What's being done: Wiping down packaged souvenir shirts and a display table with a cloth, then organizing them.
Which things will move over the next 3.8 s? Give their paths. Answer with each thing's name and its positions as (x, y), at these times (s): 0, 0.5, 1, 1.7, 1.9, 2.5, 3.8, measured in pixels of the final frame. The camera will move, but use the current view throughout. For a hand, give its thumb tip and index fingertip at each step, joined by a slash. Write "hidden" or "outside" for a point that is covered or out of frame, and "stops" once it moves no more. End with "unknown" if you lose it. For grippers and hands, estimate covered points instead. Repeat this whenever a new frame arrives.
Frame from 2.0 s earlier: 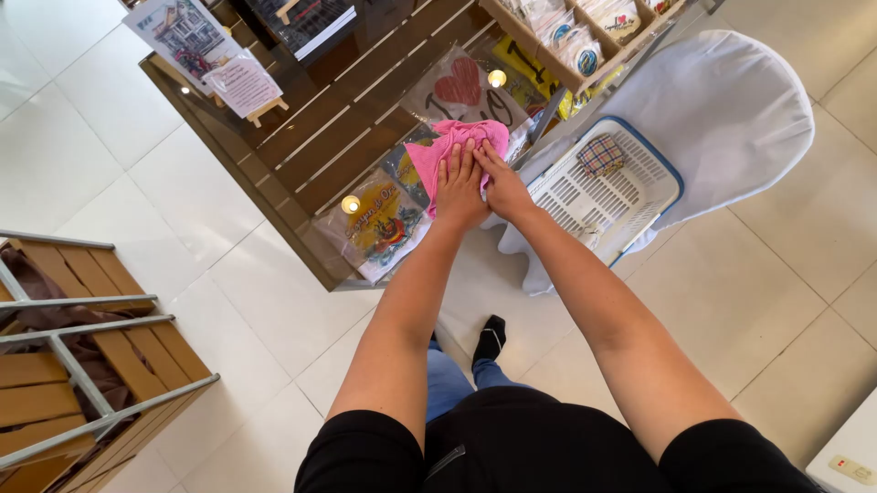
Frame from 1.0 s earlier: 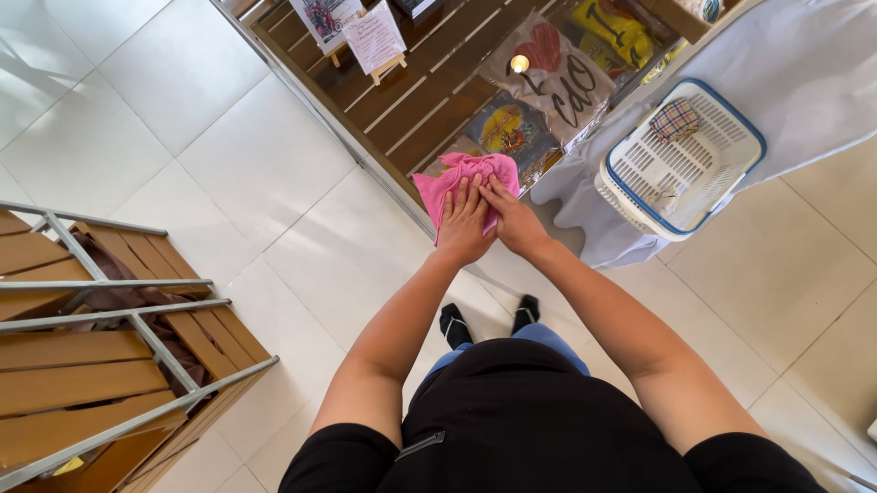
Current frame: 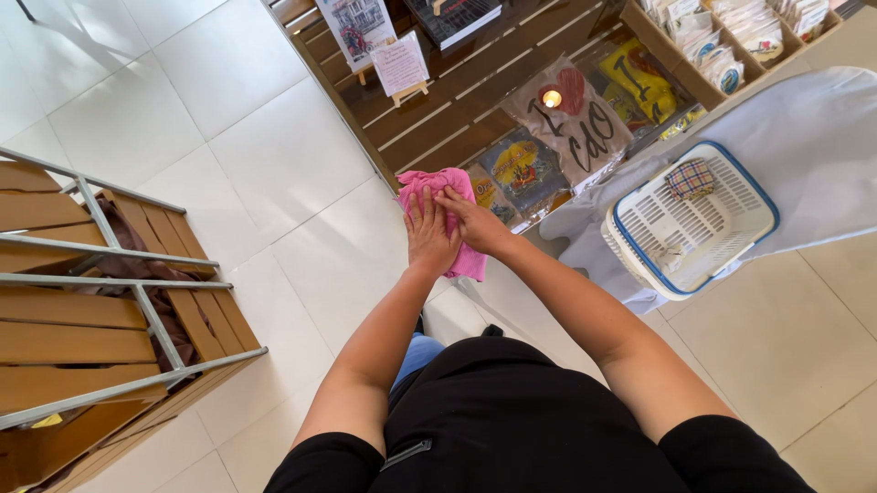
pink cloth: (441, 208) (417, 177) (444, 189) (530, 175) (525, 180) (518, 188) (581, 293)
left hand: (459, 229)/(440, 192) (431, 198)/(416, 165) (468, 217)/(456, 180) (556, 227)/(550, 176) (550, 237)/(542, 183) (539, 225)/(540, 188) (598, 292)/(562, 274)
right hand: (464, 218)/(435, 198) (435, 190)/(409, 167) (466, 205)/(455, 179) (561, 213)/(552, 178) (561, 219)/(543, 185) (551, 226)/(539, 193) (580, 286)/(566, 282)

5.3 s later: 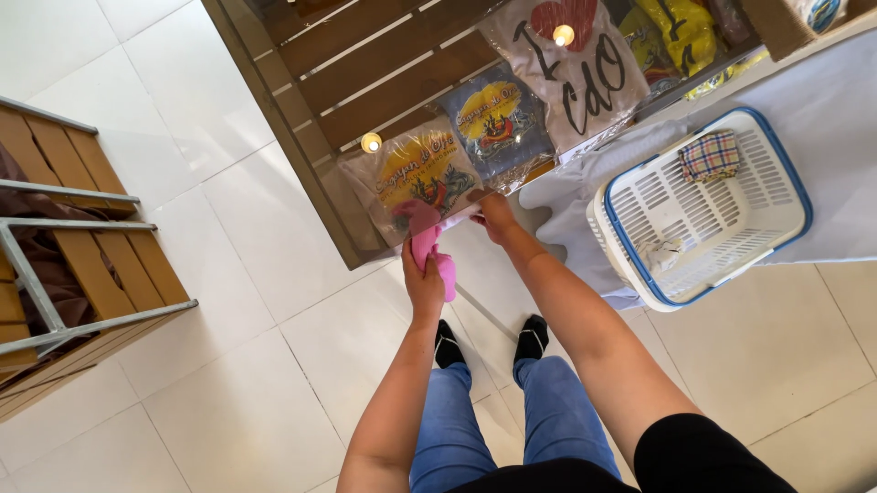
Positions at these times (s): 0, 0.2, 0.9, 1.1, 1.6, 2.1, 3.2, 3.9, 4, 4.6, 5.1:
pink cloth: (426, 242) (425, 261) (449, 339) (480, 328) (509, 408) (580, 341) (609, 214) (608, 266) (591, 273) (518, 259) (441, 195)
packaged white shirt with rafting print: (418, 181) (419, 189) (507, 253) (518, 258) (562, 312) (625, 285) (640, 204) (676, 208) (661, 209) stops
left hand: (432, 257)/(413, 233) (428, 273)/(408, 253) (436, 326)/(419, 319) (492, 332)/(496, 317) (549, 427)/(546, 385) (604, 357)/(589, 325) (631, 224)/(602, 213) (620, 274)/(596, 256) (604, 281)/(578, 264) (522, 266)/(498, 238) (452, 191)/(450, 189)
right hand: (465, 194)/(469, 193) (468, 204)/(468, 195) (617, 293)/(581, 270) (667, 333)/(621, 305) (774, 445)/(737, 425) (765, 382)/(769, 345) (714, 188)/(714, 174) (679, 223)/(677, 204) (662, 232)/(657, 215) (577, 221)/(568, 218) (510, 162)/(507, 170)

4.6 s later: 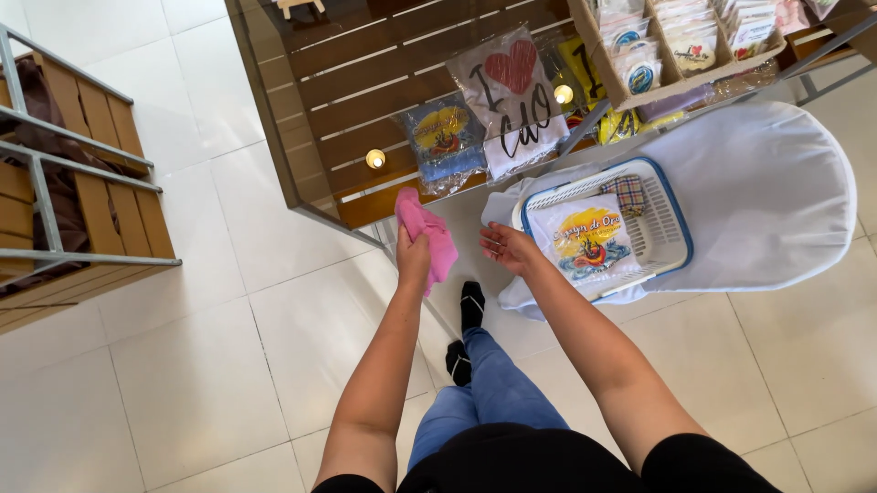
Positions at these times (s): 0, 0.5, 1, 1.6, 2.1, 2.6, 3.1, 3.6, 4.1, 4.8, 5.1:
pink cloth: (426, 234) (390, 195) (403, 154) (389, 181) (412, 220) (549, 211) (605, 218) (607, 206) (589, 232) (596, 231) (596, 231)
packaged blue shirt with rafting print: (445, 140) (445, 140) (437, 136) (427, 150) (475, 201) (610, 239) (631, 233) (610, 238) stops
plaid cloth: (623, 196) (623, 196) (623, 196) (623, 196) (623, 196) (623, 196) (623, 196) (623, 196) (640, 198) (668, 195) (617, 258)
left hand: (426, 238)/(414, 216) (392, 180)/(392, 179) (418, 168)/(413, 134) (397, 188)/(390, 171) (411, 219)/(404, 200) (564, 226)/(563, 201) (637, 226)/(644, 198) (645, 223)/(662, 198) (630, 264)/(642, 241) (648, 255)/(653, 238) (611, 264)/(601, 259)
right hand: (493, 224)/(491, 224) (457, 175)/(456, 182) (451, 154)/(447, 172) (428, 153)/(436, 183) (485, 213)/(488, 220) (631, 255)/(627, 260) (653, 245)/(652, 250) (696, 247)/(691, 247) (666, 203)/(665, 206) (692, 193)/(695, 199) (663, 269)/(664, 265)

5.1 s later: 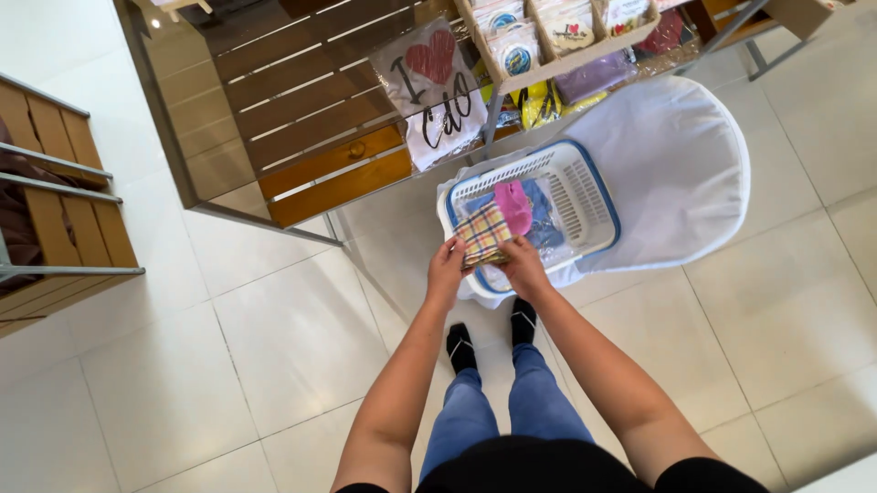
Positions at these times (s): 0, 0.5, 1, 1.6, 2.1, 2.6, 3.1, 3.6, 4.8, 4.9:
plaid cloth: (484, 236) (437, 282) (362, 241) (260, 153) (230, 149) (296, 133) (326, 78) (289, 116) (291, 95) (302, 80)
left hand: (459, 241)/(459, 237) (410, 293)/(416, 298) (322, 260)/(322, 245) (195, 169)/(191, 146) (196, 145)/(154, 111) (308, 155)/(289, 119) (322, 93)/(322, 66) (262, 139)/(270, 110) (268, 113)/(275, 78) (278, 96)/(286, 60)
right hand: (498, 242)/(502, 238) (447, 320)/(460, 316) (359, 273)/(374, 231) (255, 171)/(261, 150) (235, 164)/(224, 151) (299, 144)/(293, 123) (320, 91)/(325, 77) (267, 134)/(280, 120) (266, 106)/(278, 86) (281, 93)/(290, 73)

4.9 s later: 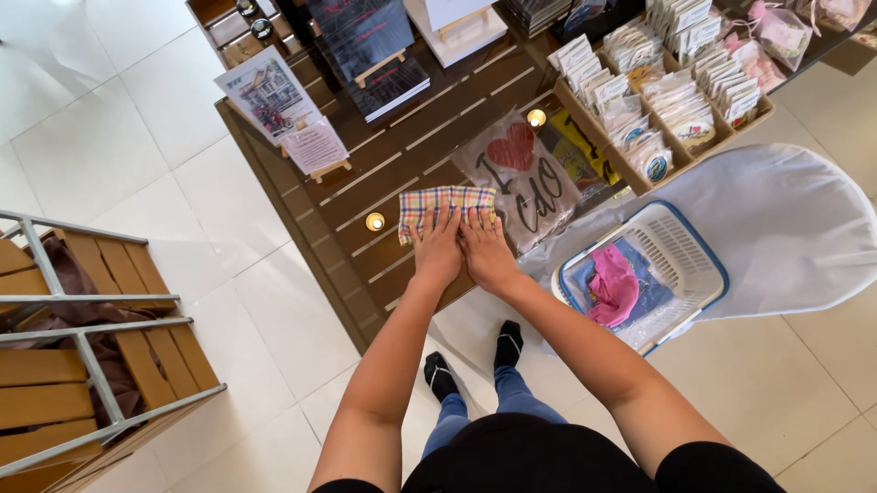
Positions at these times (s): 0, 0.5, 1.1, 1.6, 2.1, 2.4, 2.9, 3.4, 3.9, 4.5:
plaid cloth: (447, 212) (467, 154) (542, 174) (448, 142) (552, 174) (555, 217) (481, 344) (413, 302) (436, 268) (409, 288)
left hand: (457, 244)/(457, 210) (474, 179)/(477, 151) (547, 208)/(554, 177) (460, 159)/(456, 136) (554, 200)/(566, 175) (555, 237)/(565, 226) (473, 342)/(484, 337) (415, 324)/(408, 311) (450, 282)/(443, 265) (408, 286)/(406, 293)
right hand: (461, 243)/(461, 220) (483, 182)/(481, 163) (552, 209)/(553, 188) (473, 169)/(459, 150) (579, 205)/(561, 190) (572, 243)/(560, 234) (493, 341)/(477, 339) (422, 299)/(409, 295) (442, 282)/(438, 275) (410, 298)/(411, 279)

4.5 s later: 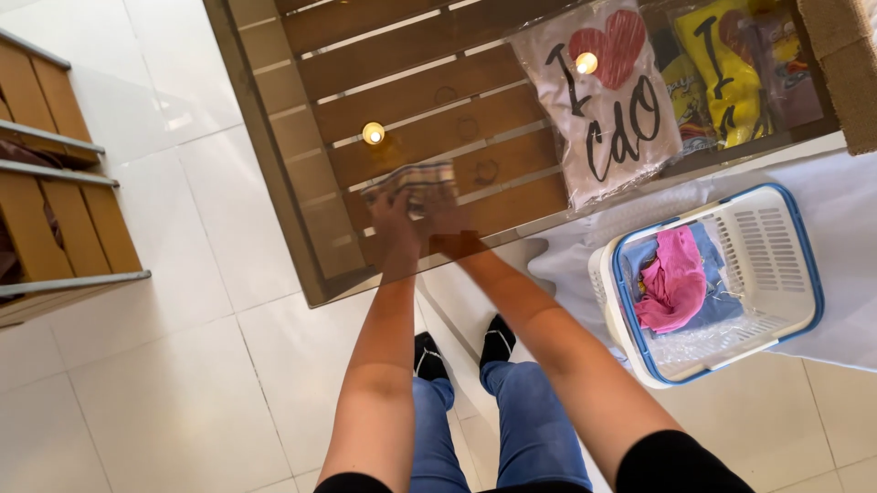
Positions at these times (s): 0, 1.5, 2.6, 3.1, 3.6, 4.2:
plaid cloth: (411, 192) (369, 196) (360, 151) (494, 110) (434, 228) (501, 212)
left hand: (410, 189)/(406, 198) (382, 223)/(370, 197) (367, 164)/(351, 141) (510, 128)/(520, 117) (441, 243)/(449, 222) (510, 229)/(522, 215)
right hand: (410, 206)/(417, 180) (391, 238)/(382, 215) (378, 176)/(371, 157) (496, 174)/(503, 152) (450, 272)/(443, 247) (515, 252)/(519, 227)

